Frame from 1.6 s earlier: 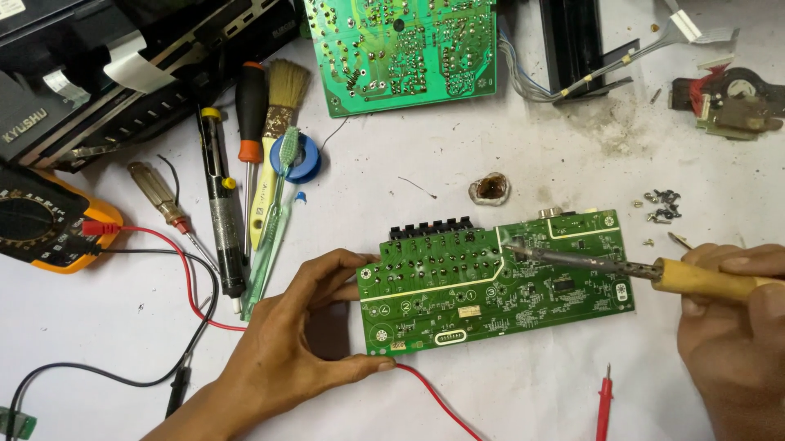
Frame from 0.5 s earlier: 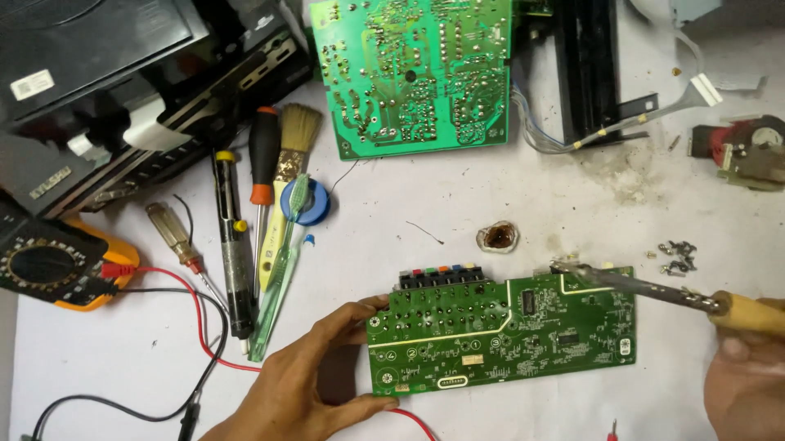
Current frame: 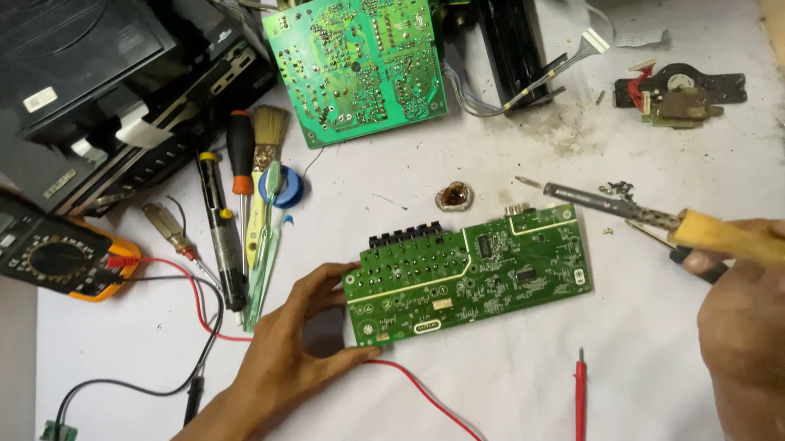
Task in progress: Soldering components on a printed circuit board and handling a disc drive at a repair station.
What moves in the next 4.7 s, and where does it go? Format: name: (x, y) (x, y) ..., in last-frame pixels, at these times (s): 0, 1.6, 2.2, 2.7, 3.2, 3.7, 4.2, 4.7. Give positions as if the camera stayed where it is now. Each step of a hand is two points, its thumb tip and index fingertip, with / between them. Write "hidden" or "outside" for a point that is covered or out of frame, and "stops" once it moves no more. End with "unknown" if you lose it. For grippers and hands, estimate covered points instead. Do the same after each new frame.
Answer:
wooden-handled soldering iron: hidden (598, 272) (546, 266) (512, 292) (503, 357) (487, 354) stops
right hand: outside/(758, 226) (675, 343)/(636, 324) (644, 320)/(608, 331) (632, 310)/(629, 284) (604, 336)/(610, 303) (596, 329)/(598, 300) (598, 334)/(601, 302) (599, 337)/(604, 306)

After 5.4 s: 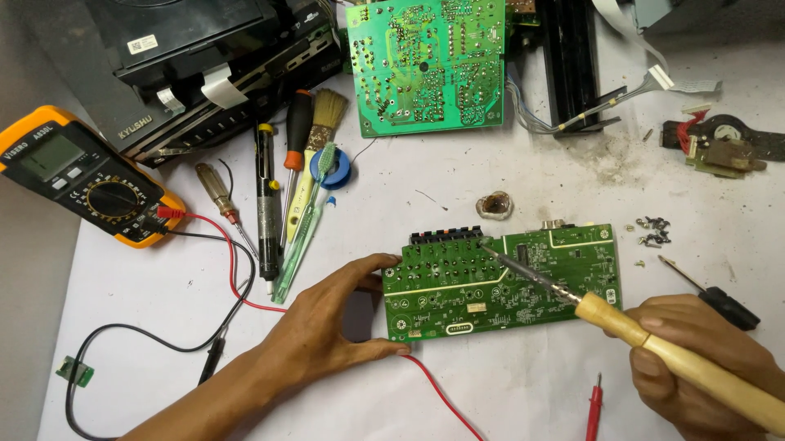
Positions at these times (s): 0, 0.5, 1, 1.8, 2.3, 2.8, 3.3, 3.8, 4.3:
wooden-handled soldering iron: (595, 310) (600, 307) hidden hidden outside (758, 222) stops
long green circuit board with connectors: (502, 282) (501, 282) (502, 284) (499, 284) (503, 282) (502, 282) (500, 284) (503, 281) (520, 294)
left hand: (406, 357)/(395, 260) (407, 358)/(395, 262) (404, 356)/(394, 263) (405, 356)/(394, 261) (407, 353)/(394, 261) (406, 349)/(393, 257) (400, 345)/(390, 261) (403, 345)/(391, 260) (392, 333)/(384, 244)
right hand: (643, 348)/(649, 319) (644, 350)/(657, 317) outside outside outside/(784, 240) outside (684, 255)/(676, 238) (644, 270)/(630, 249) (676, 286)/(665, 259)

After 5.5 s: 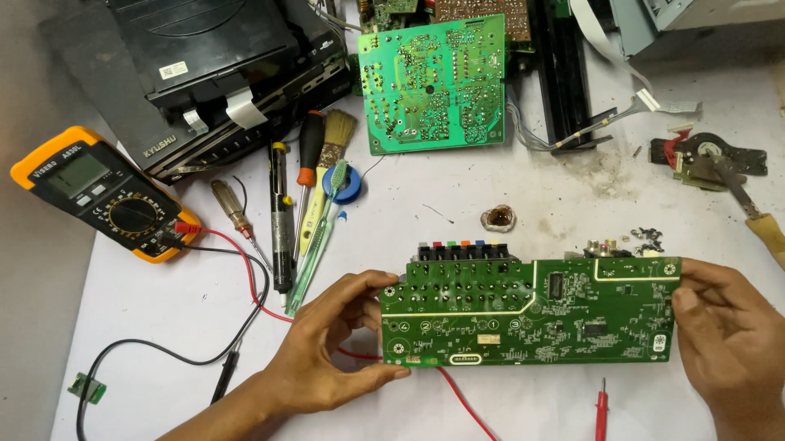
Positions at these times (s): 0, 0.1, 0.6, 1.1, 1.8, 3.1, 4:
long green circuit board with connectors: (529, 309) (530, 309) (530, 308) (528, 307) (523, 304) (518, 298) (616, 192)
left hand: (407, 373)/(392, 277) (407, 373)/(392, 276) (408, 371)/(393, 276) (409, 368)/(396, 271) (410, 364)/(398, 269) (394, 323)/(367, 242) (152, 230)/(120, 169)
right hand: (680, 293)/(678, 264) (685, 297)/(677, 266) (681, 300)/(673, 270) (671, 288)/(664, 260) (655, 286)/(654, 260) (627, 294)/(639, 234) (691, 226)/(698, 186)

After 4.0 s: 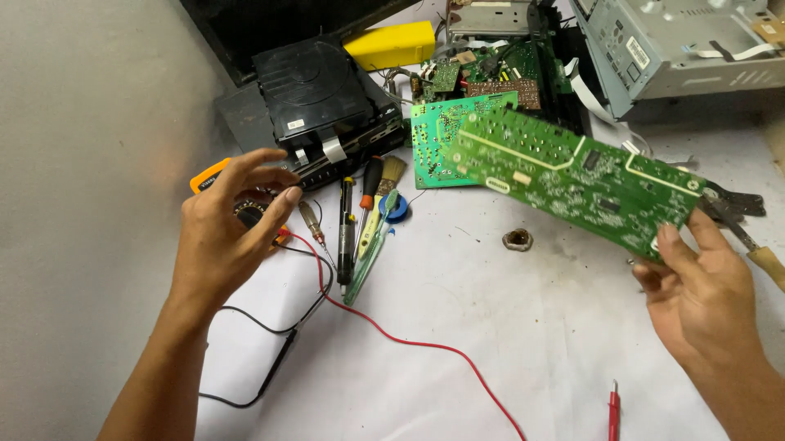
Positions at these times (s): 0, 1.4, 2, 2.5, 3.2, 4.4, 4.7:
long green circuit board with connectors: (573, 181) (507, 145) stops
black disc drive with ribbon cables: (313, 88) (331, 88) (452, 141) (501, 104) (524, 127) (553, 161) (556, 165)
left hand: (294, 194)/(286, 159) (298, 67)/(290, 85) (401, 148)/(399, 135) (440, 80)/(425, 76) (473, 109)/(458, 98) (521, 148)/(491, 123) (526, 150)/(497, 128)
right hand: (662, 229)/(668, 203) (571, 213)/(573, 183) (508, 320)/(468, 325) (398, 388)/(326, 416) (402, 393)/(351, 427) (410, 425)/outside (406, 427)/outside

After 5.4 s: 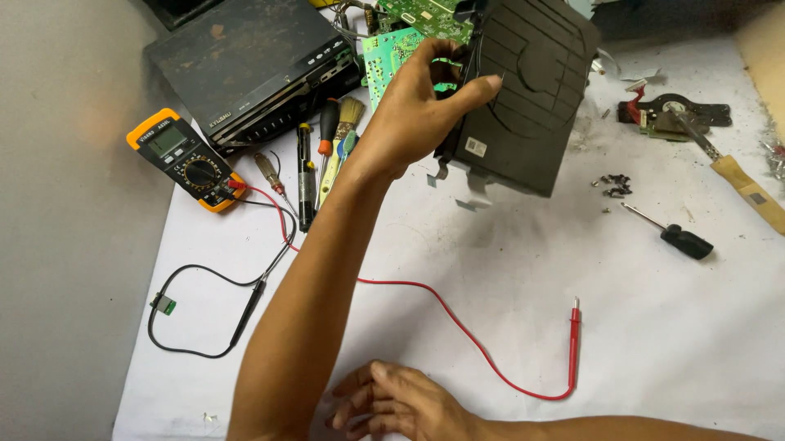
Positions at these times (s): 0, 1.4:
black disc drive with ribbon cables: (521, 98) (323, 204)
left hand: (494, 79)/(465, 55) (273, 202)/(280, 178)
right hand: (375, 365)/(339, 397) (580, 242)/(531, 212)

